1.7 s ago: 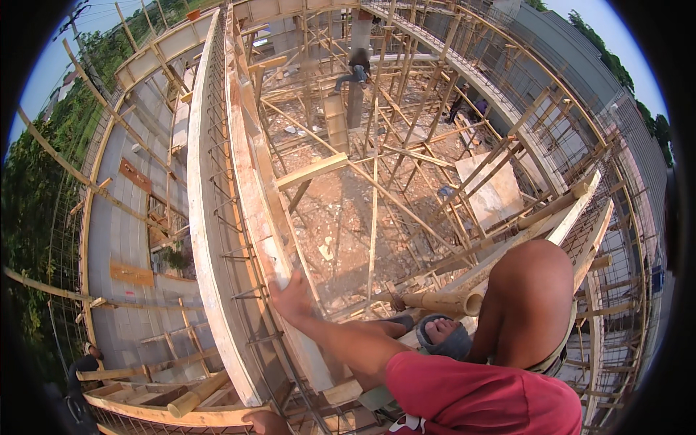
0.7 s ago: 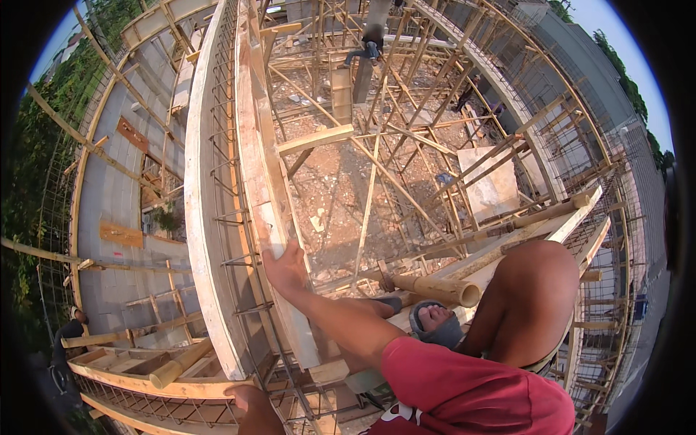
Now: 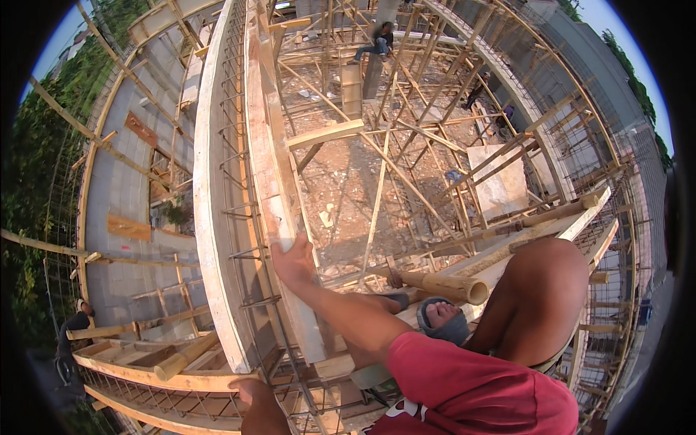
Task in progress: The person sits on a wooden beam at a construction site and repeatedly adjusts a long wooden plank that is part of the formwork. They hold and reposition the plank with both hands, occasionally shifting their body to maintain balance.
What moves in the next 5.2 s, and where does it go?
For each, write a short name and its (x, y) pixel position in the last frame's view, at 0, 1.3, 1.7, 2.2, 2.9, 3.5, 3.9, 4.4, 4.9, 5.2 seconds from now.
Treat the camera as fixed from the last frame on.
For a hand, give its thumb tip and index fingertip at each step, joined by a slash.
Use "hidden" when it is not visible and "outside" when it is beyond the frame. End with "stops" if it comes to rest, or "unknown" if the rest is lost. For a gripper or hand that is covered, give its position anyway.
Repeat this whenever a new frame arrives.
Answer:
long wooden formwork plank: (268, 169) (267, 170) (263, 169) (263, 164) (262, 153) stops
left hand: (226, 387)/(250, 389) (238, 378)/(256, 381) stops
right hand: (276, 245)/(301, 235) (281, 228)/(309, 225) (282, 229)/(307, 223) (285, 228)/(309, 225) (286, 233)/(308, 227) stops

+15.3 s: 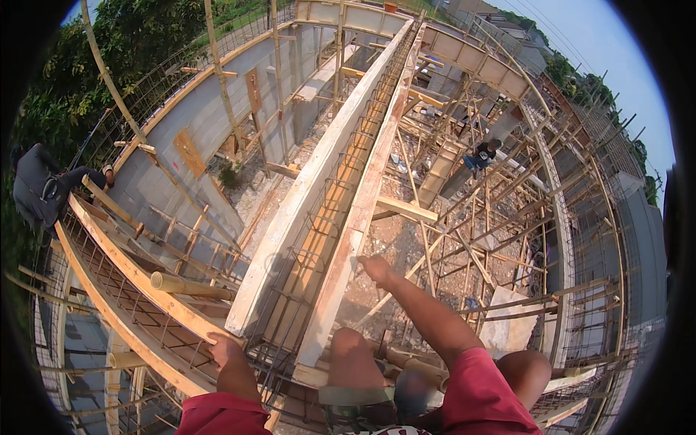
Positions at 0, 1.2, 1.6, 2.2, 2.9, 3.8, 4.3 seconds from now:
left hand: (207, 331)/(217, 349) (191, 332)/(201, 343) (256, 325)/(244, 328) (267, 330)/(262, 331) (262, 333)/(258, 336) (261, 327)/(258, 335) (271, 331)/(266, 341)
right hand: (357, 256)/(368, 261) (444, 387)/(450, 384) (449, 378)/(453, 379) (446, 378)/(449, 380) (449, 381)/(450, 385) stops

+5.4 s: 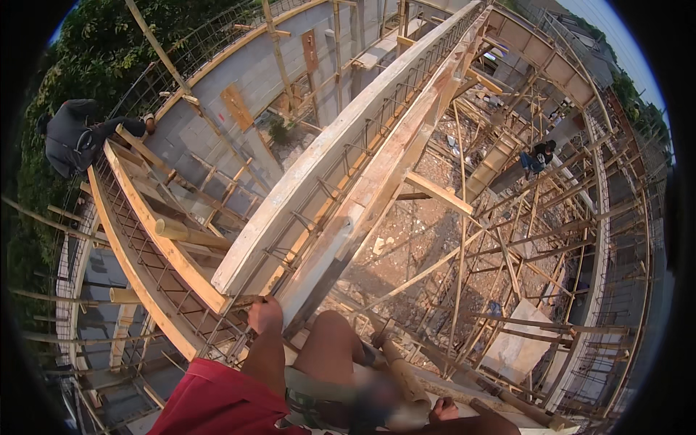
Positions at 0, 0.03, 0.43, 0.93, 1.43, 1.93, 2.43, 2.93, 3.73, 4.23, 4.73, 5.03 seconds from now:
right hand: (437, 394)/(439, 397) (438, 396)/(439, 399) (427, 382)/(429, 385) (433, 383)/(434, 386) (438, 396)/(437, 400) (435, 396)/(436, 398) stops

